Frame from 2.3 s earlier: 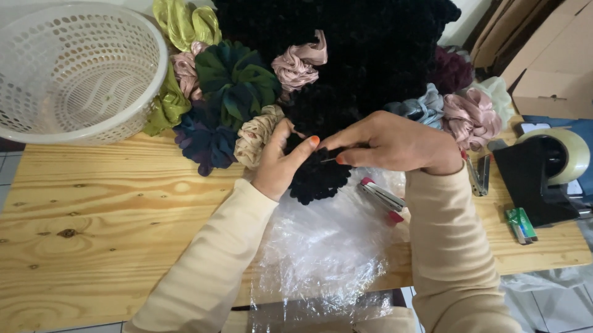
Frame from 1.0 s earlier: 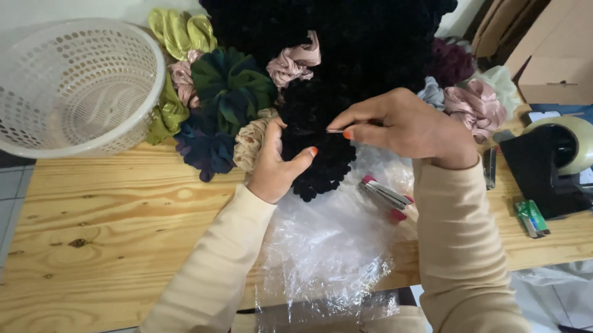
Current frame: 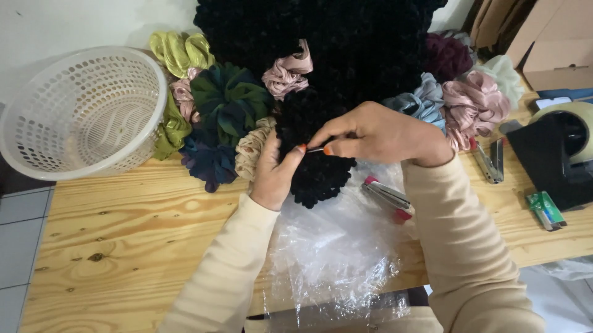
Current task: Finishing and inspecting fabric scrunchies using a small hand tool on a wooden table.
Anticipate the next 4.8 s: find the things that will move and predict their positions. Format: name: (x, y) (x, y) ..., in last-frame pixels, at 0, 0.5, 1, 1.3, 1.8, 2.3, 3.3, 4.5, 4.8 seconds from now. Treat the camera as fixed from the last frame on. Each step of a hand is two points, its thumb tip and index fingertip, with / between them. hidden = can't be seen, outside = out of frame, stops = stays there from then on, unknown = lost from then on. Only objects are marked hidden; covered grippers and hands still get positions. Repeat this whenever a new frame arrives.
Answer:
black ruffled scrunchie: (313, 151) (315, 151) (315, 151) (314, 151) (310, 138) stops
small metal thread snips: (322, 148) (325, 144) (326, 143) (326, 144) (323, 148) (321, 146) (349, 121) (324, 142) (326, 138)
left hand: (301, 142)/(296, 124) (302, 152)/(294, 139) (294, 145)/(293, 156) (303, 154)/(290, 150) (296, 144)/(288, 145) (293, 143)/(287, 136) (302, 144)/(292, 132) (299, 147)/(291, 134) (295, 148)/(287, 137)
right hand: (330, 148)/(307, 149) (331, 141)/(307, 145) (334, 141)/(312, 145) (332, 142)/(311, 143) (328, 147)/(308, 146) (327, 142)/(305, 142) (350, 122)/(331, 112) (329, 142)/(303, 138) (329, 138)/(305, 134)

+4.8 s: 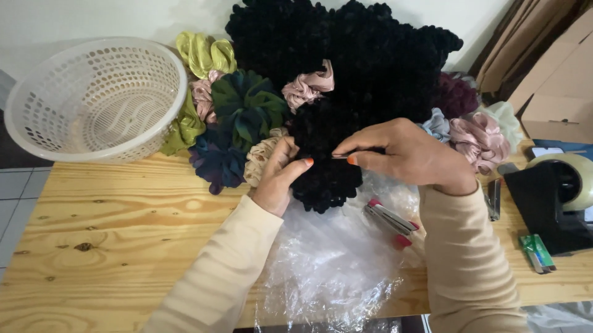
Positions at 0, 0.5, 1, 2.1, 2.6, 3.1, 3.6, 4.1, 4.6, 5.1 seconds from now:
small metal thread snips: (347, 155) (345, 155) (346, 151) (345, 152) (345, 157) (346, 149) (338, 155) (339, 155) (350, 151) (335, 155)
left hand: (309, 161)/(302, 150) (301, 148)/(304, 145) (297, 145)/(301, 147) (316, 154)/(307, 142) (311, 165)/(303, 146) (301, 160)/(306, 148) (323, 166)/(311, 152) (319, 158)/(310, 143) (304, 157)/(305, 145) (319, 165)/(312, 150)
right hand: (350, 156)/(327, 149) (348, 156)/(324, 149) (351, 153)/(329, 142) (345, 152)/(327, 148) (348, 156)/(326, 148) (351, 149)/(329, 141) (347, 155)/(320, 143) (345, 156)/(324, 151) (353, 148)/(333, 148) (343, 153)/(320, 139)

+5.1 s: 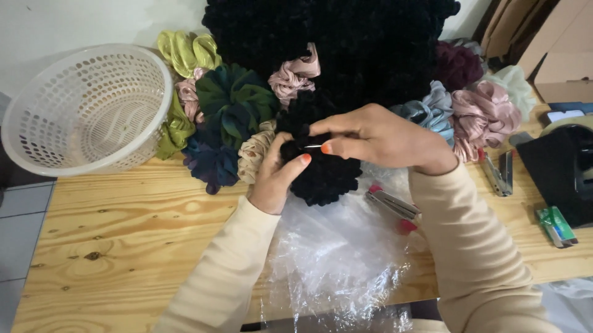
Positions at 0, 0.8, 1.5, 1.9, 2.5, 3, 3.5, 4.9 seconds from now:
black ruffled scrunchie: (318, 153) (318, 149) (316, 148) (321, 151) (353, 321) outside outside outside
small metal thread snips: (321, 145) (334, 138) (328, 160) (339, 155) outside outside outside outside
left hand: (309, 156)/(301, 140) (298, 155)/(296, 137) (303, 149)/(299, 145) (311, 158)/(301, 143) outside outside outside outside
right hand: (328, 142)/(303, 130) (337, 134)/(315, 135) (334, 159)/(309, 157) (340, 156)/(321, 145) outside outside outside outside

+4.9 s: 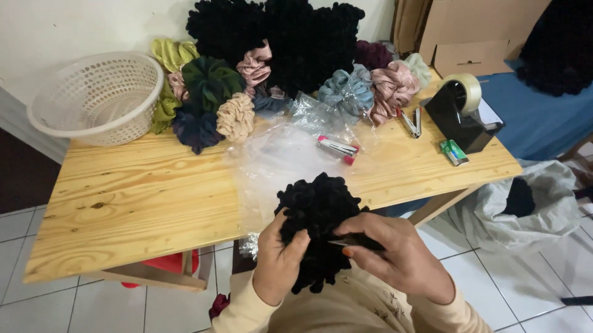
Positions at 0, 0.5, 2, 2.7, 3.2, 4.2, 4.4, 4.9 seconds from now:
black ruffled scrunchie: (318, 229) (303, 204) (278, 146) (275, 147) (278, 147) (273, 117) (272, 114) (270, 110)
small metal thread snips: (354, 241) (333, 203) (285, 137) (287, 148) (285, 142) (281, 106) (272, 98) (271, 92)
left hand: (306, 228)/(305, 234) (288, 188)/(280, 180) (263, 132)/(263, 125) (267, 135)/(263, 129) (268, 143)/(264, 132) (261, 96)/(263, 95) (260, 95)/(265, 90) (253, 95)/(258, 96)
right hand: (348, 249)/(339, 232) (327, 210)/(320, 189) (290, 141)/(280, 133) (283, 152)/(275, 141) (285, 144)/(275, 139) (284, 108)/(272, 98) (276, 99)/(265, 95) (275, 91)/(263, 91)

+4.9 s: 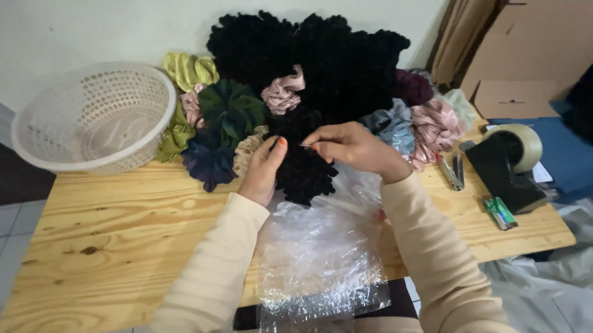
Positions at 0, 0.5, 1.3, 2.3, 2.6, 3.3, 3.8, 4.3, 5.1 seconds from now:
black ruffled scrunchie: (302, 157) (299, 154) (301, 155) (302, 155) (300, 146) (297, 148) stops
left hand: (285, 141)/(290, 139) (279, 139)/(282, 137) (287, 140)/(288, 140) (293, 148)/(290, 140) (295, 153)/(279, 141) (293, 151)/(284, 139) (298, 146)/(291, 135) (286, 142)/(282, 133) (299, 155)/(289, 145)
right hand: (317, 146)/(301, 144) (315, 144)/(299, 140) (314, 146)/(302, 140) (316, 147)/(303, 141) (313, 144)/(302, 138) (316, 152)/(312, 158) (321, 145)/(306, 134) (319, 148)/(303, 139) (312, 152)/(300, 145)

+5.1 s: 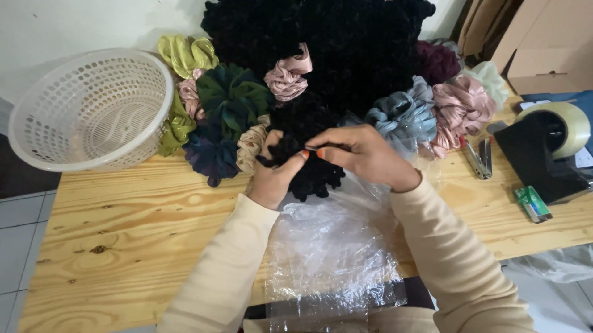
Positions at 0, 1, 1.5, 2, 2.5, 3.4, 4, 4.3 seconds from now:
black ruffled scrunchie: (305, 148) (302, 146) (304, 144) (304, 144) (306, 146) (301, 133) (301, 140) (300, 140)
small metal thread snips: (317, 148) (316, 155) (321, 142) (324, 144) (329, 147) (332, 143) (324, 150) (324, 150)
left hand: (306, 151)/(294, 141) (297, 140)/(287, 139) (300, 146)/(290, 137) (290, 140)/(284, 123) (304, 156)/(292, 136) (302, 153)/(290, 137) (303, 149)/(289, 139) (301, 153)/(288, 136)
right hand: (319, 151)/(306, 143) (322, 159)/(303, 146) (327, 145)/(311, 133) (328, 148)/(312, 140) (337, 149)/(317, 139) (337, 144)/(321, 140) (328, 153)/(310, 144) (329, 153)/(314, 147)

